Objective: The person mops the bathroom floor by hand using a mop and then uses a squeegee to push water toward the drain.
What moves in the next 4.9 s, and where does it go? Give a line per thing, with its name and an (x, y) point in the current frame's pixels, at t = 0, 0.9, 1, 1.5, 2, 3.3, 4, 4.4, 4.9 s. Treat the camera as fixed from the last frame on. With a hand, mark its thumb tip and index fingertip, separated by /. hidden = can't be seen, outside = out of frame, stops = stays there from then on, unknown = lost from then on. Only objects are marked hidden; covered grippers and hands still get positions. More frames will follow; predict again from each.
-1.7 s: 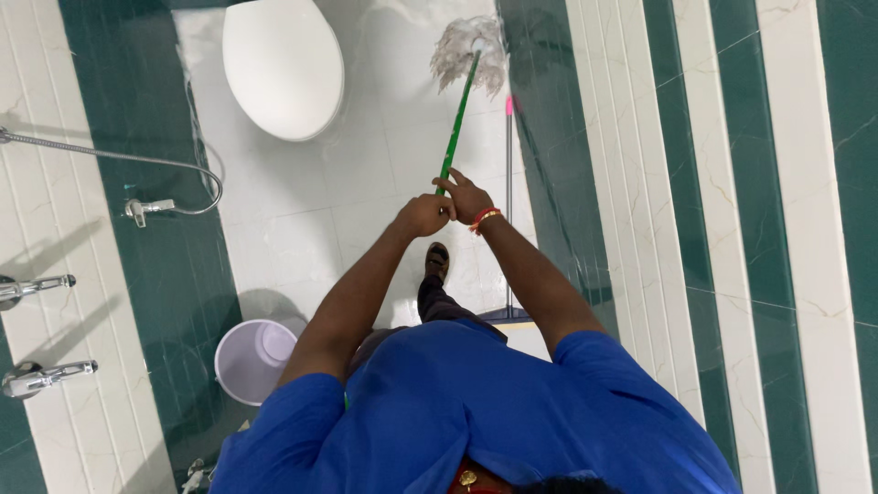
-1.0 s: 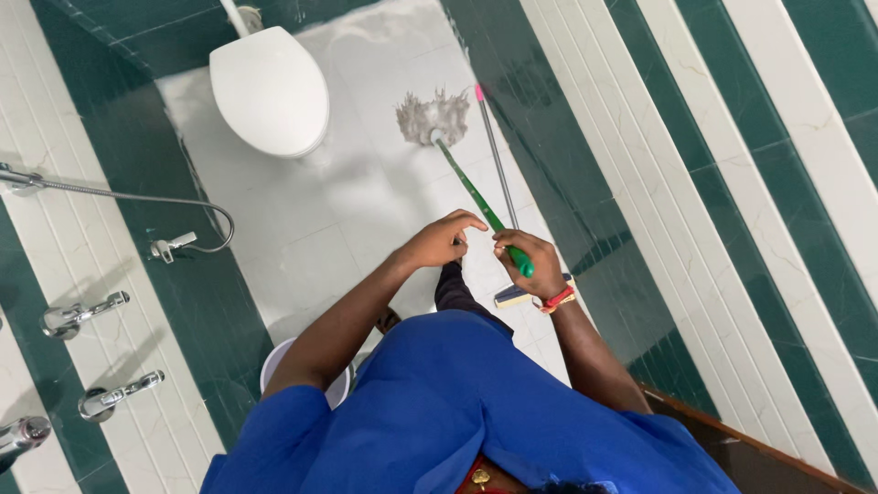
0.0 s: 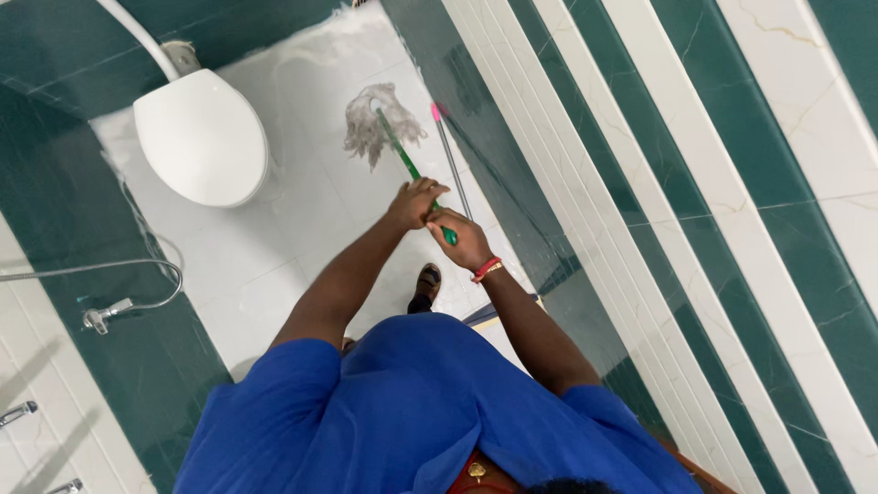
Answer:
string mop with green handle: (402, 152) (430, 197) (423, 184) (402, 135) (448, 254) (439, 135) (464, 273) (480, 337) (470, 268)
left hand: (440, 214)/(445, 192) (468, 262)/(475, 252) (456, 251)/(460, 243) (407, 214)/(420, 204) (472, 340)/(482, 329) (429, 212)/(428, 202) (481, 366)/(482, 358) (521, 444)/(516, 435) (499, 353)/(505, 348)
right hand: (428, 226)/(431, 227) (471, 273)/(470, 279) (455, 269)/(457, 276) (398, 242)/(408, 240) (475, 379)/(482, 376) (413, 241)/(418, 237) (491, 421)/(494, 412) (536, 466)/(533, 454) (516, 379)/(508, 371)

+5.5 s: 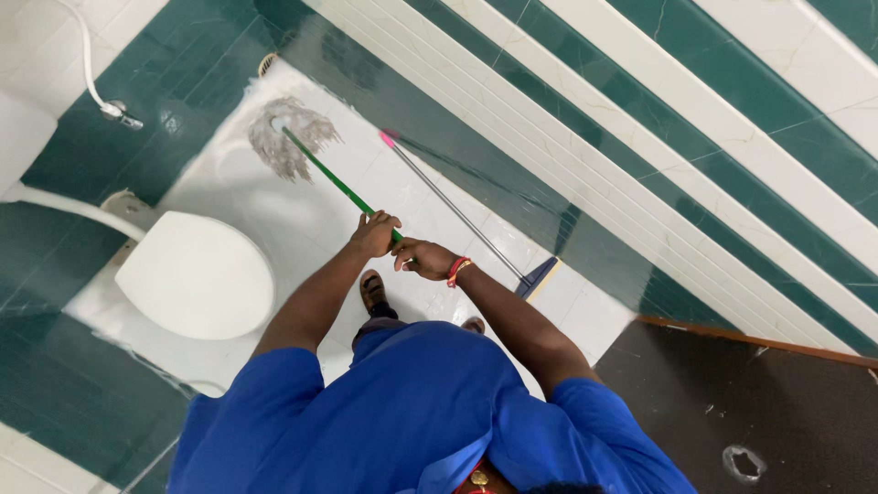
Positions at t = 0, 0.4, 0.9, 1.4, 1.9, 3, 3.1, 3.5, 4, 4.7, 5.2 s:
string mop with green handle: (331, 176) (369, 227) (448, 291) (356, 257) (286, 212) (449, 340) (438, 328) (365, 288) (301, 246) (443, 338) (439, 333)
left hand: (395, 243)/(399, 223) (453, 286)/(452, 270) (551, 326)/(560, 311) (445, 290)/(455, 280) (371, 249)/(369, 235) (574, 348)/(572, 339) (558, 336)/(555, 329) (464, 290)/(460, 286) (382, 272)/(377, 261) (568, 337)/(569, 324) (552, 329)/(552, 320)
right hand: (406, 268)/(397, 269) (469, 319)/(464, 320) (577, 352)/(558, 348) (462, 317)/(448, 320) (372, 277)/(368, 285) (590, 411)/(577, 397) (575, 393)/(562, 383) (469, 340)/(459, 337) (400, 309)/(394, 314) (623, 402)/(603, 402) (583, 378)/(565, 379)

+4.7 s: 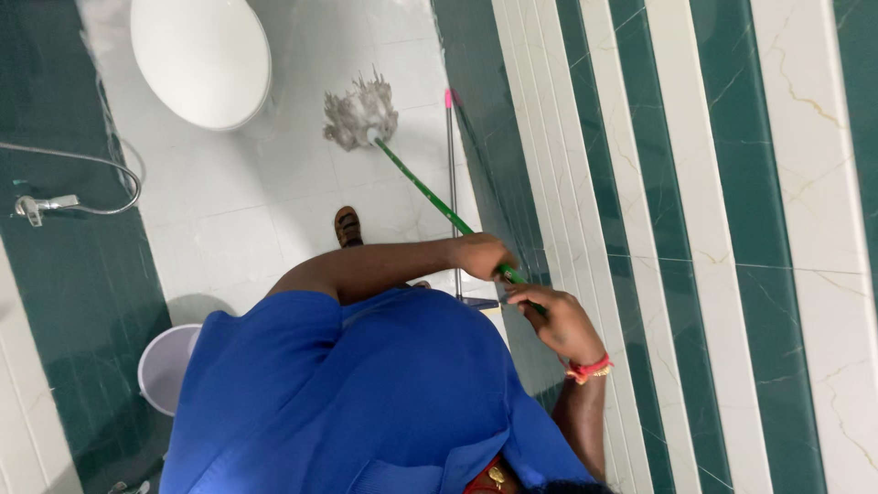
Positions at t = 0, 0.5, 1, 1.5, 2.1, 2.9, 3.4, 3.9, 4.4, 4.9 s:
string mop with green handle: (429, 195) (425, 194) (373, 95) (371, 125) (434, 248) (359, 116) (352, 123) (415, 249) (414, 257) (337, 133)
left hand: (499, 279)/(505, 274) (491, 268)/(496, 263) (418, 165)/(426, 161) (427, 220)/(423, 209) (514, 323)/(511, 313) (411, 194)/(414, 189) (402, 212)/(400, 201) (498, 330)/(502, 320) (499, 324)/(499, 316) (392, 205)/(391, 197)
right hand: (521, 309)/(510, 299) (504, 285)/(494, 275) (423, 187)/(410, 185) (436, 244)/(423, 248) (535, 350)/(522, 342) (410, 215)/(405, 222) (411, 240)/(398, 245) (526, 370)/(509, 362) (518, 350)/(500, 344) (396, 220)/(385, 226)

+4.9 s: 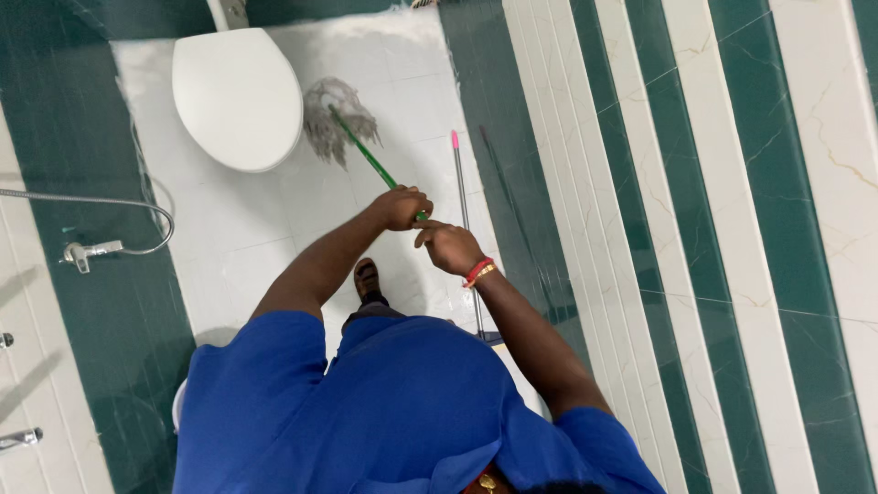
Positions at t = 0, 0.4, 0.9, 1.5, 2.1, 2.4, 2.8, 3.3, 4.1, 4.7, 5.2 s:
string mop with green handle: (370, 159) (366, 149) (419, 259) (447, 302) (364, 177) (364, 185) (395, 272) (428, 325) (278, 245) (367, 321) (401, 371)
left hand: (423, 225)/(422, 217) (407, 222)/(410, 212) (501, 336)/(491, 320) (529, 365)/(528, 357) (406, 247)/(409, 241) (403, 254)/(405, 245) (471, 346)/(467, 333) (521, 368)/(517, 361) (358, 273)/(359, 268) (479, 349)/(470, 337) (522, 389)/(517, 377)
right hand: (433, 241)/(421, 248) (424, 251)/(412, 253) (525, 373)/(510, 367) (564, 408)/(540, 397) (426, 280)/(410, 288) (429, 298)/(407, 301) (496, 403)/(485, 403) (560, 413)/(542, 401) (385, 312)/(370, 308) (525, 401)/(506, 394) (541, 431)/(524, 424)

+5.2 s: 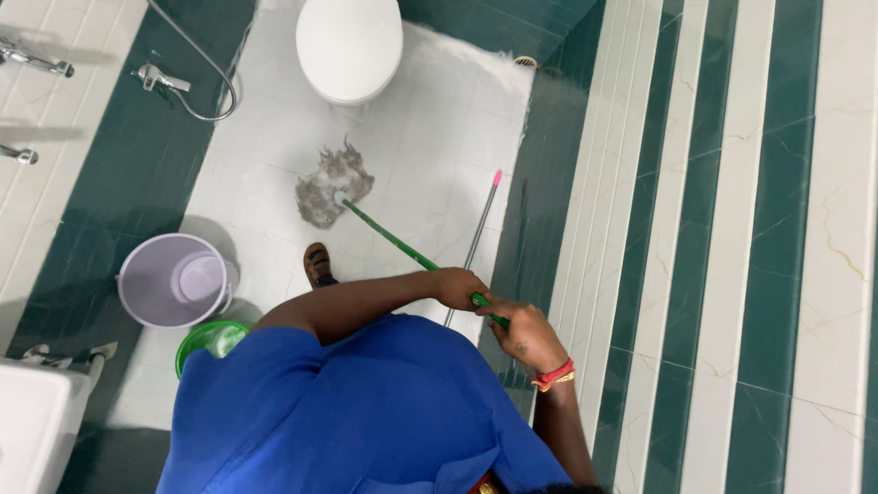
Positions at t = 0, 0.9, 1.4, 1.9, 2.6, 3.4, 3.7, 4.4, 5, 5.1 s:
string mop with green handle: (397, 242) (284, 103) (329, 190) (359, 235) (279, 105) (332, 199) (352, 239) (287, 108) (300, 129) (312, 151)
left hand: (483, 315)/(482, 308) (345, 179)/(348, 168) (409, 280)/(405, 265) (443, 309)/(447, 299) (341, 178)/(344, 178) (414, 288)/(416, 282) (426, 325)/(421, 317) (342, 190)/(345, 174) (352, 225)/(357, 211) (369, 249)/(373, 234)
right hand: (491, 323)/(481, 311) (347, 202)/(340, 200) (420, 300)/(410, 298) (447, 326)/(429, 314) (344, 198)/(333, 195) (421, 315)/(408, 301) (433, 347)/(423, 332) (338, 199)/(327, 195) (362, 248)/(351, 236) (380, 270)/(370, 256)

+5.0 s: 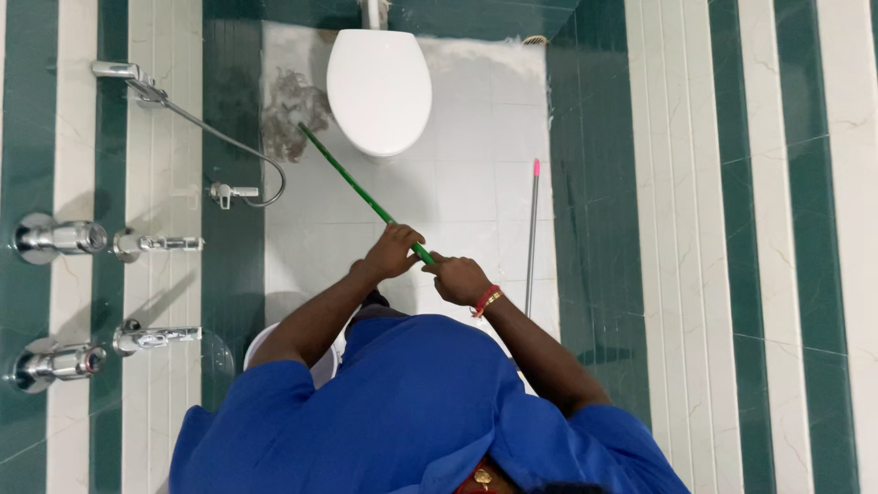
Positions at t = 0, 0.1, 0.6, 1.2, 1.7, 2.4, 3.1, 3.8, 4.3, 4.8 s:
string mop with green handle: (351, 181) (369, 199) (445, 260) (363, 168) (343, 157) (446, 242) (369, 189) (371, 209) (449, 277) (393, 239)
left hand: (420, 258)/(421, 243) (443, 277)/(442, 261) (541, 330)/(547, 316) (434, 229)/(438, 226) (417, 243)/(419, 232) (553, 315)/(558, 305) (455, 242)/(463, 236) (464, 275)/(465, 268) (573, 347)/(574, 331) (486, 293)/(495, 284)
right hand: (441, 280)/(426, 271) (465, 298)/(451, 287) (559, 339)/(542, 325) (441, 245)/(426, 237) (424, 251)/(415, 252) (577, 327)/(564, 318) (471, 254)/(454, 251) (486, 296)/(474, 299) (594, 357)/(576, 349) (498, 307)/(486, 302)

